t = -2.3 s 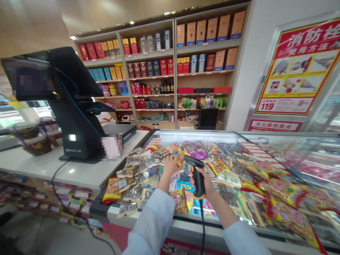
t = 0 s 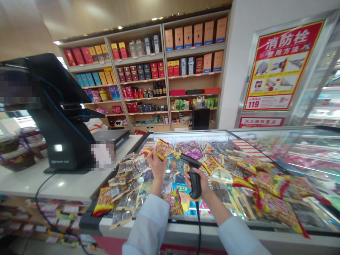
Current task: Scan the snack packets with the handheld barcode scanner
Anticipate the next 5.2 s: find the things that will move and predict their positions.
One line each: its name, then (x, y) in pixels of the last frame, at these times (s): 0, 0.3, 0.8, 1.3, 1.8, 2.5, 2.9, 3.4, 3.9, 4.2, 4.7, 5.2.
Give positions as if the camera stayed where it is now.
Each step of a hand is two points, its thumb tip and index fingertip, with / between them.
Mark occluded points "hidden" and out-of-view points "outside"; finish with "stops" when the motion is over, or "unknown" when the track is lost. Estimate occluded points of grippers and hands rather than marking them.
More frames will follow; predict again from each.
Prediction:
black and yellow barcode scanner: (194, 176) (194, 176) (194, 176) (213, 174) (319, 201) (324, 210) (322, 209) outside (233, 182) (193, 172) (176, 174) (175, 176)
yellow and red snack packet: (164, 150) (164, 150) (163, 149) (162, 133) (212, 166) (214, 163) (213, 162) (217, 163) stops
clear packet of dark snack: hidden hidden hidden hidden hidden hidden hidden hidden hidden hidden (124, 170) (127, 164)
left hand: (163, 156)/(155, 147) (163, 156)/(156, 146) (163, 156)/(155, 146) (166, 145)/(157, 131) (226, 180)/(219, 167) (231, 177)/(222, 166) (232, 177)/(223, 166) (217, 163)/(214, 157) (150, 159)/(153, 156) (128, 163)/(130, 160) (129, 168)/(117, 167) (132, 167)/(126, 162)
right hand: (193, 169)/(190, 173) (193, 168)/(190, 175) (193, 168)/(189, 174) (212, 167)/(208, 173) (323, 193)/(307, 193) (329, 205)/(313, 201) (329, 205)/(313, 202) outside/(331, 201) (234, 176)/(229, 177) (192, 167)/(189, 170) (173, 168)/(171, 172) (172, 169)/(170, 173)

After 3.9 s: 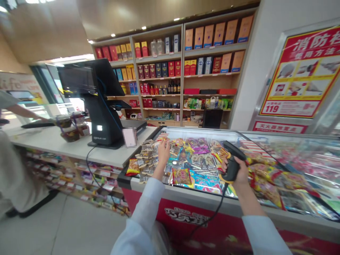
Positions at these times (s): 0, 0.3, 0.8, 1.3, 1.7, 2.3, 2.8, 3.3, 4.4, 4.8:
black and yellow barcode scanner: (233, 162) (202, 154) (187, 156) (186, 157) (185, 158) (185, 159) (185, 159) (184, 158) (313, 176) (326, 194)
clear packet of dark snack: hidden hidden (145, 149) (148, 145) (148, 140) (148, 140) (148, 140) (147, 138) (236, 152) (239, 157)
left hand: (168, 142)/(170, 141) (151, 143)/(152, 142) (149, 149)/(141, 147) (152, 148)/(148, 144) (152, 148)/(147, 139) (151, 147)/(146, 139) (151, 147)/(147, 139) (151, 146)/(147, 138) (235, 163)/(232, 148) (242, 167)/(240, 159)
right hand: (234, 158)/(230, 159) (201, 150)/(199, 153) (185, 151)/(183, 154) (185, 151)/(183, 155) (183, 152)/(181, 157) (182, 154)/(180, 160) (183, 153)/(181, 158) (182, 153)/(180, 159) (318, 170)/(307, 170) (332, 189)/(321, 188)

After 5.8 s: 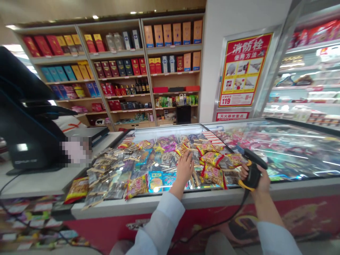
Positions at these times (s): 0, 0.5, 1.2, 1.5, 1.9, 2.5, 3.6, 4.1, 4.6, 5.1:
black and yellow barcode scanner: hidden hidden (173, 153) (150, 158) (146, 163) (146, 163) (145, 165) (143, 166) stops
left hand: (193, 161)/(193, 153) (178, 150)/(178, 142) (115, 150)/(118, 143) (103, 160)/(105, 153) (108, 166)/(101, 160) (106, 165)/(100, 161) (99, 168)/(104, 163) (99, 168)/(105, 164) (103, 168)/(109, 163) (102, 168)/(109, 163)

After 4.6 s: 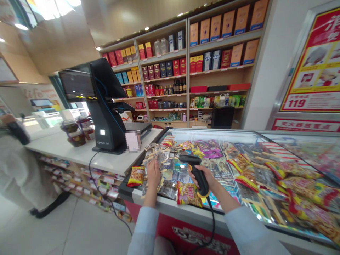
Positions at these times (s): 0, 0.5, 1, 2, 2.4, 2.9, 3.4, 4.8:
black and yellow barcode scanner: (197, 173) (198, 173) (249, 169) outside outside outside hidden (204, 168)
clear packet of dark snack: (154, 157) (154, 157) (182, 155) (253, 199) (252, 199) (250, 197) (253, 202) (253, 202)
left hand: (156, 162)/(159, 158) (155, 162)/(159, 158) (188, 165)/(187, 152) (263, 213)/(269, 203) (259, 212)/(267, 203) (261, 213)/(267, 204) (201, 170)/(205, 164) (165, 161)/(161, 152)
right hand: (195, 166)/(191, 172) (195, 165)/(192, 171) (252, 163)/(239, 162) outside outside outside unknown

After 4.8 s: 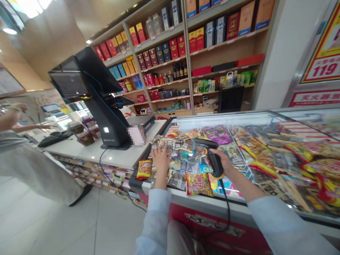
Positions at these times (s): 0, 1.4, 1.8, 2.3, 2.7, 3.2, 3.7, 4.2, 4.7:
black and yellow barcode scanner: (212, 157) (211, 157) (210, 160) (210, 161) (210, 162) (214, 155) (327, 147) outside outside
clear packet of dark snack: (160, 147) (165, 135) (168, 138) (168, 138) (169, 139) (175, 135) (236, 120) (282, 144) (284, 151)
left hand: (170, 153)/(166, 144) (168, 145)/(165, 138) (170, 147)/(169, 141) (172, 147)/(169, 141) (171, 147)/(170, 141) (172, 146)/(174, 139) (229, 136)/(230, 126) (279, 153)/(278, 143) (283, 163)/(277, 150)
right hand: (209, 149)/(206, 156) (207, 150)/(204, 157) (204, 155)/(204, 159) (205, 156)/(202, 160) (205, 156)/(202, 159) (212, 149)/(209, 154) (328, 136)/(303, 141) outside outside

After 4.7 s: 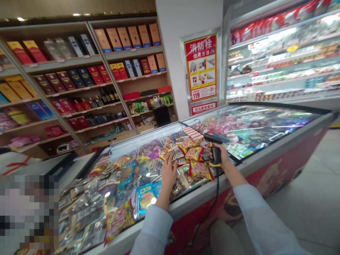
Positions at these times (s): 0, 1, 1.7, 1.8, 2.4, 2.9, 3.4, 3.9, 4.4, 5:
black and yellow barcode scanner: (216, 149) (214, 149) (166, 156) (162, 158) (131, 182) (129, 186) (127, 188) (126, 193) (127, 192) (155, 165)
clear packet of dark snack: hidden hidden hidden hidden (65, 217) (59, 209) (62, 199) (62, 202) (61, 203) (99, 180)
left hand: (176, 161)/(174, 153) (174, 160)/(171, 152) (93, 177)/(92, 170) (89, 179)/(88, 172) (71, 212)/(60, 216) (65, 211)/(57, 206) (71, 204)/(58, 198) (73, 203)/(60, 196) (73, 204)/(60, 197) (105, 182)/(97, 172)
right hand: (214, 144)/(209, 147) (213, 144)/(209, 147) (164, 150)/(159, 154) (160, 152)/(155, 155) (127, 176)/(125, 183) (125, 180)/(122, 189) (122, 183)/(123, 191) (119, 189)/(121, 194) (121, 188)/(121, 194) (151, 160)/(152, 168)

